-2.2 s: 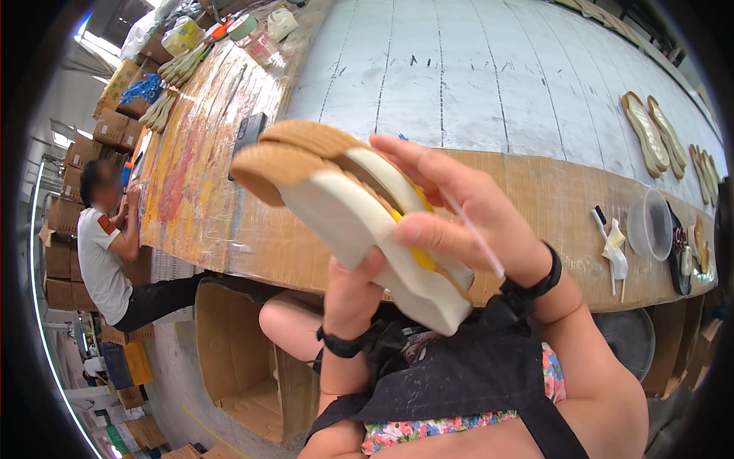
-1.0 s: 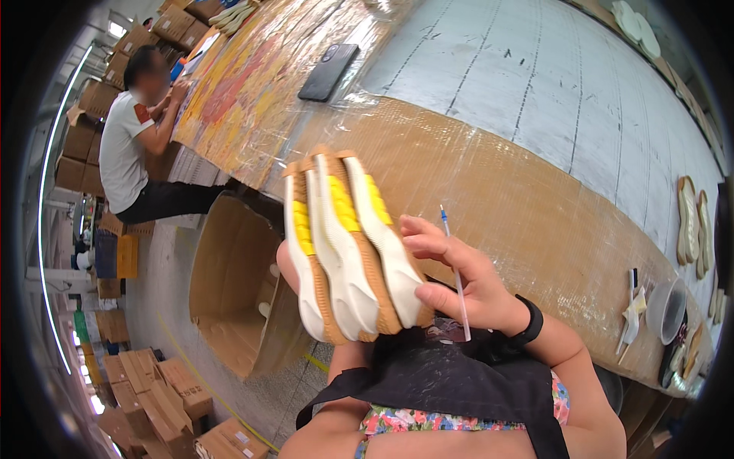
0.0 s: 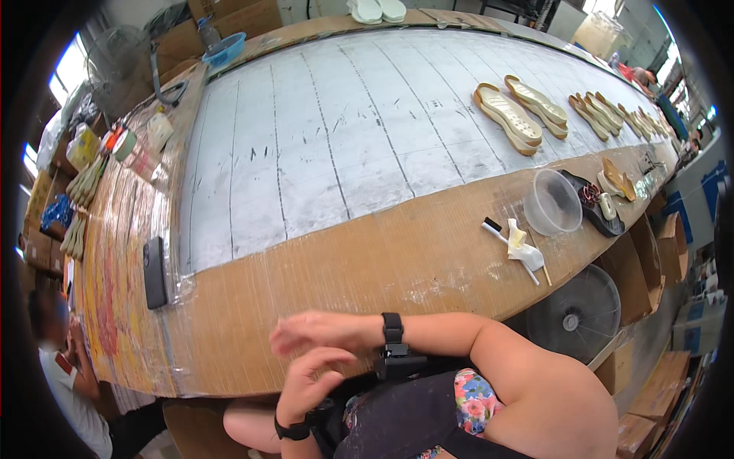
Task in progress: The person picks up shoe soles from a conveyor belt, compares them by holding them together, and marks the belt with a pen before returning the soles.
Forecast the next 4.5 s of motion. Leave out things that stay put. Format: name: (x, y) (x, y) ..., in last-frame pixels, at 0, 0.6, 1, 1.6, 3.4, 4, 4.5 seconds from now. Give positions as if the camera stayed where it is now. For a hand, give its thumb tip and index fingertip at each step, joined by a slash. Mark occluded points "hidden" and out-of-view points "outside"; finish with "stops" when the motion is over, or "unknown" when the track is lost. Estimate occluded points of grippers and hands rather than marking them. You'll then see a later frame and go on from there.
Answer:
thin pen with blue tip: (326, 320) (332, 306) (336, 307) (340, 308) (353, 288) hidden hidden
left hand: (338, 367)/(347, 358) (362, 312)/(363, 340) (367, 318)/(370, 356) (383, 347)/(377, 350) (272, 307)/(273, 301) (273, 314)/(273, 306) (278, 315)/(279, 307)
right hand: (284, 320)/(276, 338) (299, 307)/(305, 336) (302, 312)/(311, 342) (307, 314)/(309, 333) (339, 268)/(320, 291) unknown

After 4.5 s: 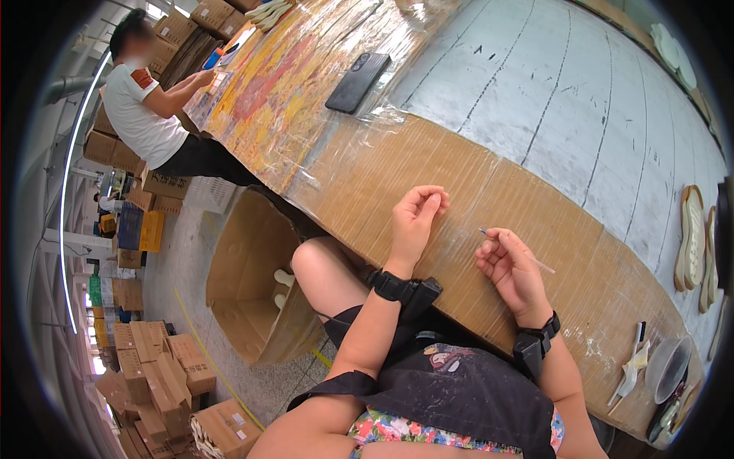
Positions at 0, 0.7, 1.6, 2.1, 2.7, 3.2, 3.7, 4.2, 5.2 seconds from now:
thin pen with blue tip: hidden (528, 260) (539, 270) (544, 276) (550, 284) (556, 288) (560, 294) (565, 296) (573, 302)
left hand: (436, 196)/(442, 191) (336, 217)/(305, 213) (329, 199)/(292, 208) (325, 201)/(298, 208) (317, 204)/(294, 212) (314, 209)/(297, 211) (302, 212)/(298, 212) (297, 218)/(297, 219) (301, 208)/(310, 219)

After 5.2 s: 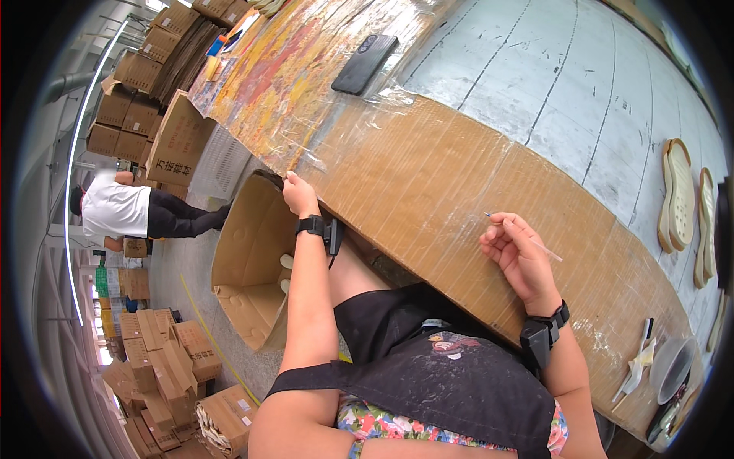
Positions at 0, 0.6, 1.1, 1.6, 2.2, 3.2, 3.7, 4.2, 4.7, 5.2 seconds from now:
thin pen with blue tip: (525, 238) (531, 243) (537, 247) (541, 256) (547, 266) hidden hidden hidden (564, 364) (565, 347)
pair of white and tan soles: (676, 195) (676, 195) (676, 195) (676, 195) (676, 195) (676, 195) (664, 177) (615, 174) (472, 221) (504, 254)
left hand: (290, 170)/(299, 181) (288, 178)/(294, 176) (285, 178)/(284, 179) (341, 158)/(313, 142) (343, 172)/(340, 170) (344, 169)/(337, 163) (343, 172)/(334, 161) (542, 232)/(535, 190) (443, 232)/(492, 191) (496, 264)/(533, 252)
right hand: (510, 221)/(495, 219) (515, 228)/(500, 224) (520, 231)/(505, 229) (528, 238)/(513, 236) (527, 247)/(513, 243) (673, 210)/(672, 210) (662, 190)/(660, 186) (642, 248)/(623, 197) (492, 373)/(594, 305) (541, 331)/(576, 286)

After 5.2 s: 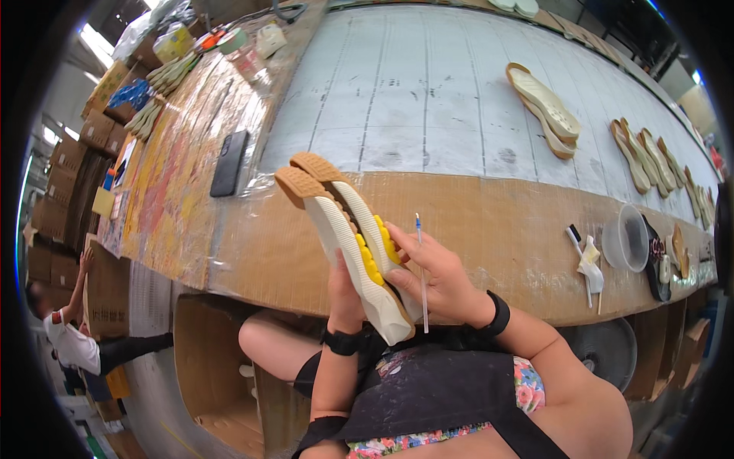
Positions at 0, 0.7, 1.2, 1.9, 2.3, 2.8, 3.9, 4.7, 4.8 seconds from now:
thin pen with blue tip: (422, 273) hidden hidden (373, 260) (419, 302) (410, 282) (400, 270) hidden hidden
pair of white and tan soles: (350, 247) (345, 263) (345, 263) (345, 263) (345, 263) (363, 264) (348, 256) (257, 293) (216, 318)
pair of white and tan soles: (544, 109) (531, 105) (511, 103) (277, 234) (296, 253) (315, 265) (287, 294) (219, 355) (193, 373)
left hand: (335, 252)/(368, 232) (315, 271)/(296, 257) (308, 274)/(292, 261) (280, 255)/(288, 233) (309, 277)/(314, 253) (311, 290)/(306, 259) (338, 291)/(293, 267) (216, 369)/(209, 344) (189, 371)/(183, 342)
right hand: (394, 275)/(388, 227) (556, 124)/(556, 133) (517, 121)/(513, 124) (336, 298)/(338, 215) (385, 320)/(381, 269) (383, 294)/(385, 247) (365, 277)/(351, 227) (393, 264)/(375, 239) (396, 257)/(380, 236)

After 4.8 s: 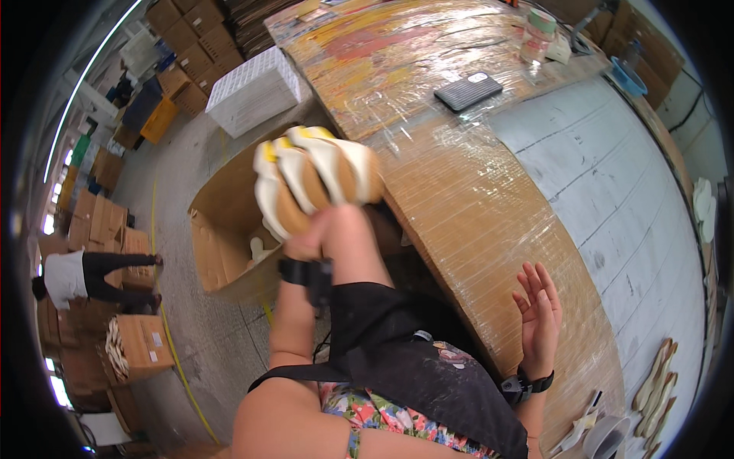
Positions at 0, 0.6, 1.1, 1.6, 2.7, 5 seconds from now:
left hand: (278, 180)/(300, 155) (484, 199)/(486, 200) (523, 232)/(527, 229) (506, 198)/(513, 194) unknown
right hand: (542, 291)/(539, 265) (548, 291)/(542, 274) (598, 269)/(600, 262) (595, 266)/(592, 262) (588, 273)/(589, 266) (587, 275)/(583, 272)

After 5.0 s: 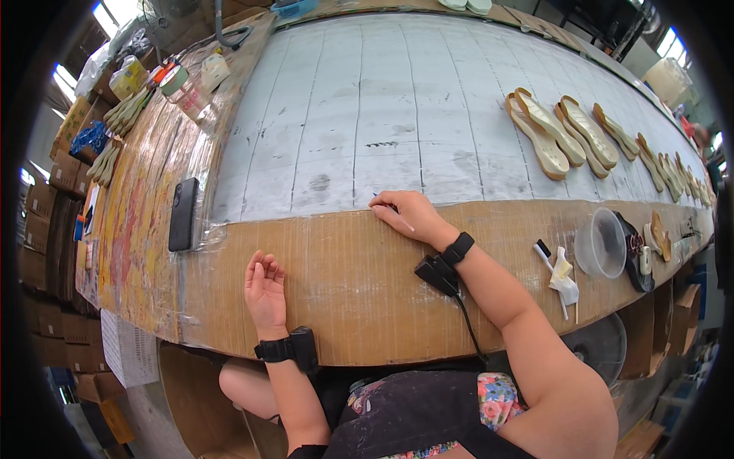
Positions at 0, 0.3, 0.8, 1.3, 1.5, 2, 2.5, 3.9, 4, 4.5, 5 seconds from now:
thin pen with blue tip: (395, 213) (399, 210) (552, 113) hidden hidden hidden (388, 325) hidden hidden hidden hidden
pair of white and tan soles: (542, 132) (542, 132) (542, 132) (539, 131) (530, 132) (497, 123) (299, 298) (340, 310) stops
left hand: (257, 266)/(259, 251) (259, 267)/(261, 252) (265, 263)/(268, 249) (262, 267)/(265, 252) (260, 266)/(262, 250) (295, 263)/(292, 246) (267, 295)/(305, 253) (321, 314)/(290, 288) (315, 312)/(298, 290) (296, 322)/(298, 318) (289, 319)/(288, 314)
right hand: (379, 208)/(377, 206) (383, 204)/(380, 202) (558, 101)/(563, 102) (579, 143)/(583, 148) (556, 153)/(557, 153) (510, 145)/(503, 141) (341, 361)/(345, 272) (473, 152)/(464, 145) (539, 115)/(531, 118) (608, 156)/(613, 162) (564, 136)/(560, 141)

